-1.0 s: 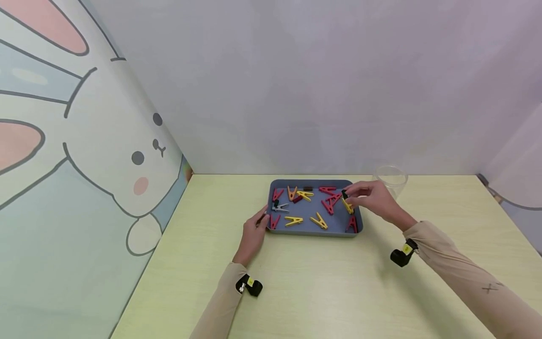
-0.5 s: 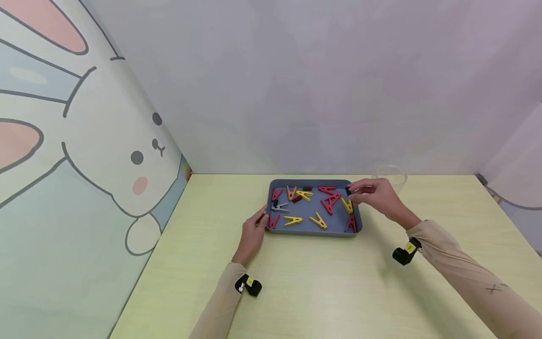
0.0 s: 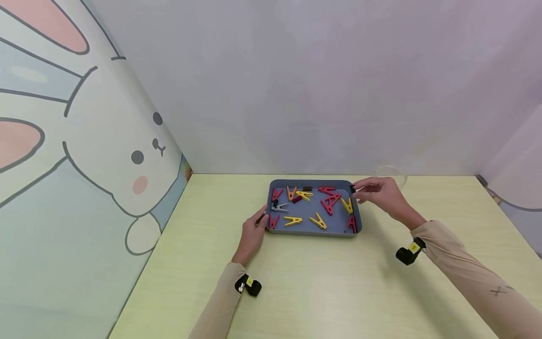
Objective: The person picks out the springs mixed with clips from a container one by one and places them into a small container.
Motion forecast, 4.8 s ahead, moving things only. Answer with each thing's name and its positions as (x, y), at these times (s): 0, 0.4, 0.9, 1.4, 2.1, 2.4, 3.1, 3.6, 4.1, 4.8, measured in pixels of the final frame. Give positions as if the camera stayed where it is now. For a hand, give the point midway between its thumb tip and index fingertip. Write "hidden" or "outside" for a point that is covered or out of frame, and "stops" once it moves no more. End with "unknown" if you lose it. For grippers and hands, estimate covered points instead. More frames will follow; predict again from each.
black spring: (352, 188) (356, 186) (362, 183) (368, 180) (375, 177) (378, 176) (384, 173) (388, 173) (391, 174) (394, 175)
right hand: (358, 193) (361, 191) (367, 186) (374, 184) (381, 180) (384, 178) (388, 175) (393, 175) (396, 176) (399, 178)

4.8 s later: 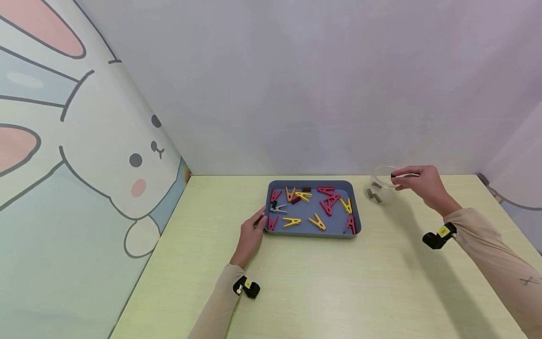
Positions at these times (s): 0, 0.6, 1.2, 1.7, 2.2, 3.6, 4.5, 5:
black spring: (393, 175) (382, 192) stops
right hand: (398, 177) (398, 176) (393, 175) (391, 175) (385, 174) (367, 184) (355, 193) (348, 194)

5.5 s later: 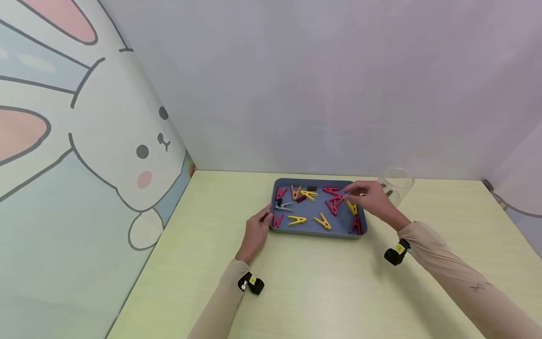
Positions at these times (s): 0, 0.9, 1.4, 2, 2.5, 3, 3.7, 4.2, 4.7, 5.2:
right hand: (346, 196) (335, 199) (328, 199) (323, 200) (318, 203) (312, 204) (307, 205) (303, 204) (300, 204) (298, 202)

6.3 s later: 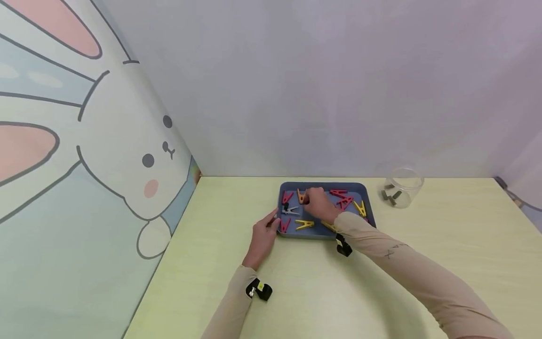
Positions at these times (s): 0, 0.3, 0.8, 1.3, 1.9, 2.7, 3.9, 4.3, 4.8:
dark red spring: (306, 201) (308, 202) (311, 204) (316, 204) (318, 204) (324, 204) (331, 204) (335, 203) (340, 203)
right hand: (305, 206) (306, 207) (309, 209) (315, 208) (319, 209) (324, 209) (332, 209) (336, 208) (341, 207)

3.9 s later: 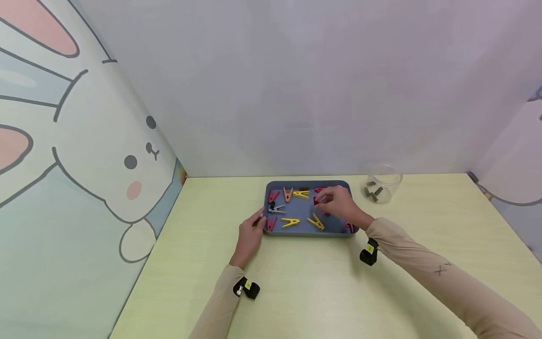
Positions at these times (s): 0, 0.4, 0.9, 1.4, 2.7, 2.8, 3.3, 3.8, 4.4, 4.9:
dark red spring: (316, 202) (320, 201) (324, 200) (330, 199) (343, 195) (345, 195) (354, 189) (363, 184) (375, 177) (384, 172)
right hand: (317, 206) (320, 205) (325, 204) (332, 204) (344, 201) (346, 200) (355, 193) (364, 189) (376, 181) (385, 176)

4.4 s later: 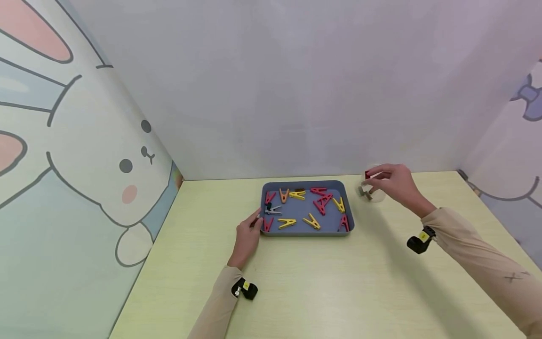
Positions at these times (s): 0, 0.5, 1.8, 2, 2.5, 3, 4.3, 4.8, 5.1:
dark red spring: (368, 175) (376, 171) (384, 176) (377, 191) (377, 191) (377, 191) hidden hidden hidden
right hand: (370, 180) (378, 174) (390, 173) (391, 173) (387, 172) (380, 174) (362, 181) (351, 186) (344, 188)

